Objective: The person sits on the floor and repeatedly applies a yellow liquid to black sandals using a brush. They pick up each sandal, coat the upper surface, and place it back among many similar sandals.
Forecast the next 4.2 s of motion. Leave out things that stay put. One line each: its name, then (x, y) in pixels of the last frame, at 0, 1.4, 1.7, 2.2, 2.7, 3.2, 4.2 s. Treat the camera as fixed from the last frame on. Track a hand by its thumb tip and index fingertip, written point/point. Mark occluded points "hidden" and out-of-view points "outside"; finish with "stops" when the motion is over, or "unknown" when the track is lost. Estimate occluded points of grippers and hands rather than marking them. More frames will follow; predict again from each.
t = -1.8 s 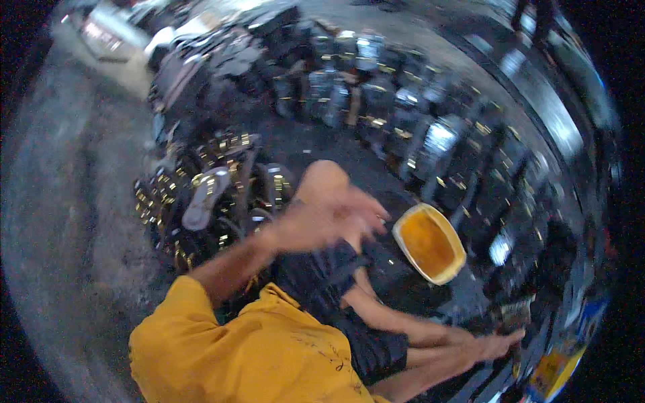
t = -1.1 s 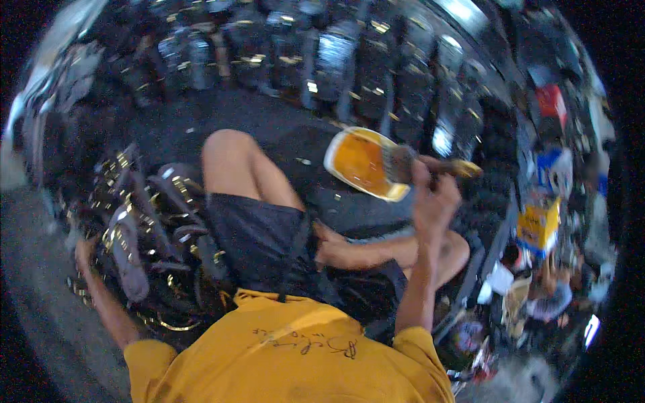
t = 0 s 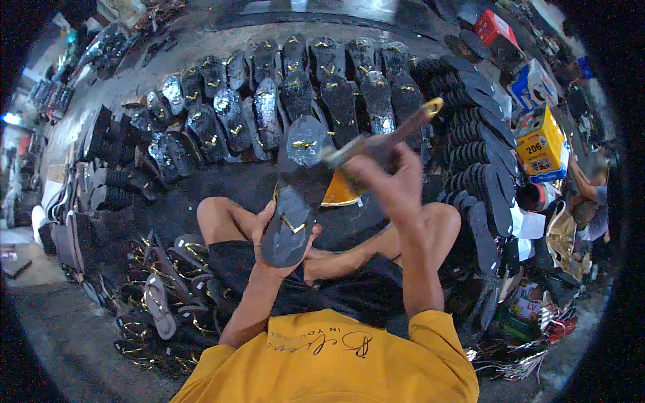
wooden-handled brush: (378, 143) (328, 228) (378, 165) (306, 260) (377, 211) (434, 163) (427, 160)
black sandal with gold strap: (295, 191) (294, 153) (294, 163) (301, 153) (294, 157) (164, 150) (183, 143)
left hand: (268, 207)/(294, 196) (270, 171)/(288, 153) (262, 181)/(279, 159) (276, 183)/(285, 158) (271, 178)/(284, 158) (147, 181)/(157, 164) (117, 256)/(115, 258)
right hand: (354, 163)/(362, 147) (294, 216)/(307, 201) (340, 174)/(353, 169) (308, 250)/(304, 228) (325, 224)/(335, 208) (402, 163)/(429, 172) (425, 172)/(426, 149)

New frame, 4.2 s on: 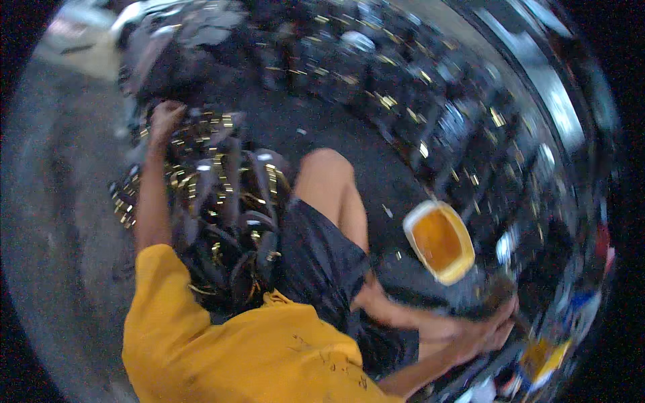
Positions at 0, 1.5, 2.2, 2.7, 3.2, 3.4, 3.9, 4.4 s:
wooden-handled brush: (504, 307) (521, 258) (535, 301) (377, 337) (435, 328) (504, 317) (444, 326) (491, 316)
black sandal with gold strap: hidden (420, 279) (429, 271) (463, 250) (472, 236) (462, 248) (469, 246) (473, 257)
left hand: (183, 109)/(179, 109) (389, 258)/(407, 272) (392, 256)/(414, 252) (428, 240)/(448, 222) (421, 235)/(441, 210) (424, 233)/(446, 220) (432, 230)/(454, 224) (438, 243)/(461, 236)
right hand: (495, 312)/(512, 301) (491, 254)/(508, 257) (520, 276)/(527, 275) (436, 301)/(453, 276) (415, 317)/(428, 311) (490, 296)/(502, 292) (425, 310)/(446, 307) (476, 299)/(486, 299)

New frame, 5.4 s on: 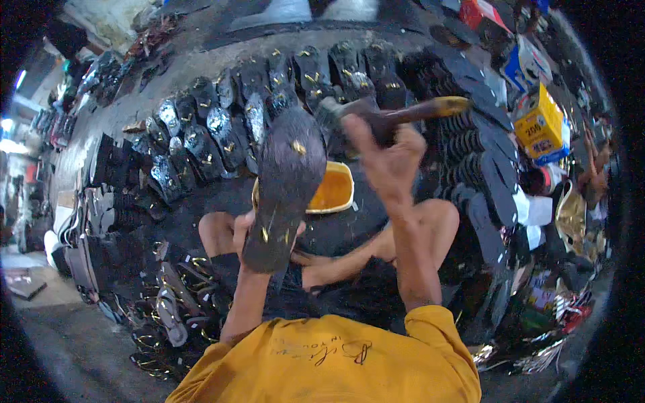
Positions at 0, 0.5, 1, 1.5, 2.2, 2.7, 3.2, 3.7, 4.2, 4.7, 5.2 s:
wooden-handled brush: (388, 116) (393, 146) (414, 157) (336, 174) (404, 157) (285, 216) (375, 115) (268, 279) (320, 207) (276, 292) (354, 185)
black sandal with gold strap: (285, 189) (86, 187) (151, 194) stops
black sandal with gold strap: hidden (143, 253) (143, 253) (133, 232) (226, 227) (256, 213) (275, 219) (269, 187) (275, 181) (278, 177) (284, 200)
left hand: (250, 214)/(277, 192) (93, 204)/(95, 196) (153, 211)/(141, 216) (145, 241)/(131, 246) (223, 249)/(236, 234) (227, 236)/(257, 221) (241, 237)/(270, 223) (249, 204)/(265, 189) (237, 205)/(255, 182) (241, 204)/(265, 186) (246, 218)/(281, 205)
right hand: (348, 122)/(361, 121) (363, 149)/(371, 140) (387, 162)/(402, 151) (332, 181)/(336, 174) (403, 155)/(403, 149) (278, 211)/(286, 204) (336, 124)/(350, 118) (259, 272)/(262, 257) (287, 227)/(296, 212) (280, 276)/(274, 261) (324, 177)/(338, 169)

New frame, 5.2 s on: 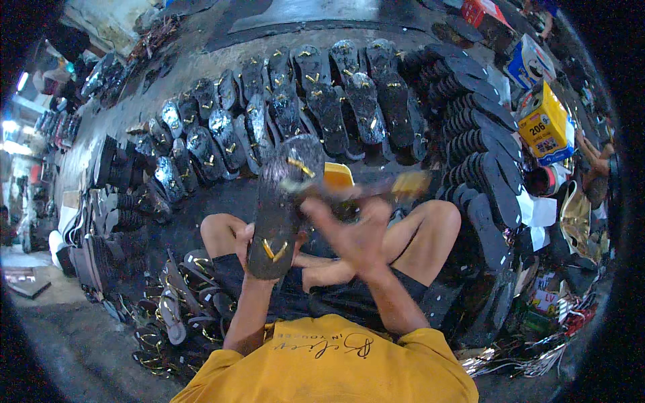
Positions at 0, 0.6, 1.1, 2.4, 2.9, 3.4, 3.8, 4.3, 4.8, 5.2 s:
wooden-handled brush: (353, 190) (455, 154) (450, 156) (369, 164) (358, 196) (384, 146) (283, 247) (372, 126) (315, 223) (308, 257)
black sandal with gold strap: (282, 207) (174, 23) (372, 48) (365, 51) stops
black sandal with gold strap: hidden hidden hidden (202, 266) (193, 230) (246, 220) (265, 216) (277, 227) (271, 196) (266, 188)
left hand: (247, 224)/(281, 211) (171, 47)/(173, 39) (357, 50)/(355, 48) (210, 265)/(208, 269) (208, 257)/(196, 243) (225, 230)/(246, 213) (226, 239)/(250, 227) (240, 237)/(270, 221) (244, 203)/(262, 188) (237, 206)/(251, 183)
right hand: (321, 183)/(337, 174) (441, 144)/(445, 148) (435, 144)/(437, 148) (361, 166)/(368, 165) (357, 187)/(358, 192) (354, 157)/(360, 144) (275, 226)/(278, 215) (332, 139)/(347, 127) (275, 247)/(289, 222) (279, 261)/(290, 248)

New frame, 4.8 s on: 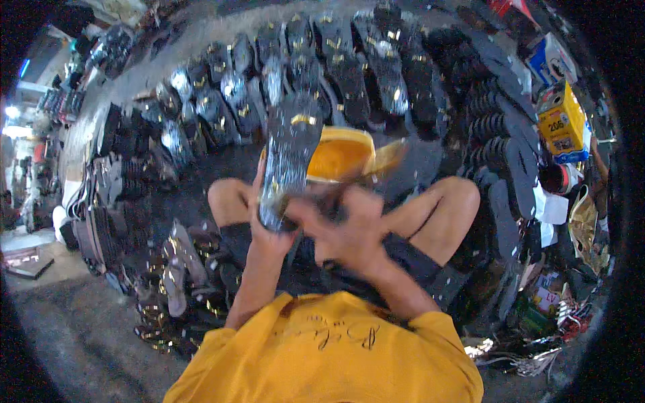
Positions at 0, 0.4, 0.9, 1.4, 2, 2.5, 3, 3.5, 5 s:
wooden-handled brush: (338, 191) (328, 229) (376, 97) (465, 133) (442, 123) (401, 139) (425, 128) (328, 201) (385, 120)
black sandal with gold strap: (287, 161) (283, 152) (316, 173) (355, 21) stops
black sandal with gold strap: (188, 254) (188, 254) (188, 254) (188, 254) (188, 254) (174, 226) (251, 199) (283, 192) (314, 161)
left hand: (258, 168)/(279, 153) (250, 171)/(266, 147) (277, 179)/(301, 164) (344, 18)/(344, 19) (182, 226)/(166, 218) (184, 240)/(181, 240) (240, 217)/(246, 201) (246, 207)/(272, 197) (269, 158)/(292, 139)
right hand: (292, 217)/(310, 189) (296, 232)/(310, 218) (343, 109)/(362, 104) (445, 123)/(450, 127) (427, 122)/(430, 121) (393, 135)/(399, 136) (425, 119)/(421, 117) (298, 192)/(308, 181) (346, 126)/(362, 122)

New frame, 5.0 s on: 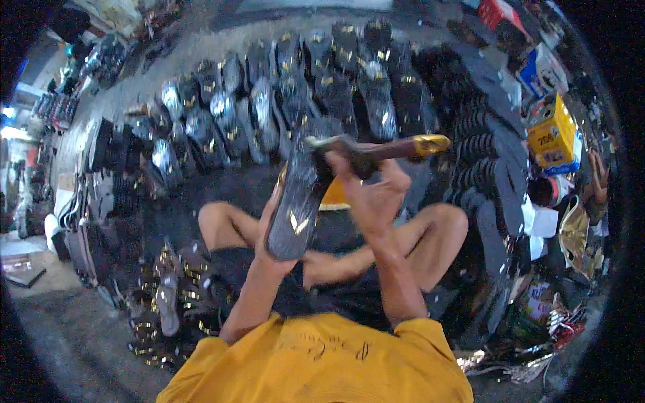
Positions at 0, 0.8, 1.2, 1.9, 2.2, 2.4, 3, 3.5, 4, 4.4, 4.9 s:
wooden-handled brush: (373, 152) (441, 153) (356, 162) (390, 192) (301, 190) (294, 174) (347, 183) (342, 228) (315, 232) (345, 215) (355, 142)
black sandal with gold strap: (302, 191) hidden hidden (306, 46) stops
black sandal with gold strap: (167, 304) (167, 304) (170, 296) (230, 240) (268, 211) (274, 226) (282, 199) (270, 178) (271, 174) (277, 172) (306, 195)
left hand: (259, 188)/(281, 168) (291, 101)/(290, 94) (173, 295)/(145, 281) (231, 261)/(225, 241) (239, 233)/(262, 223) (239, 244)/(262, 232) (243, 220)/(269, 203) (245, 202)/(267, 179) (248, 197)/(269, 176) (249, 196)/(270, 174) (281, 207)/(301, 187)
right hand: (334, 159)/(350, 153) (432, 143)/(432, 153) (348, 169)/(354, 165) (396, 181)/(395, 181) (287, 212)/(300, 193) (273, 185)/(291, 172) (306, 203)/(317, 187) (276, 254)/(292, 221) (281, 244)/(292, 225) (299, 227)/(314, 210) (327, 157)/(338, 142)

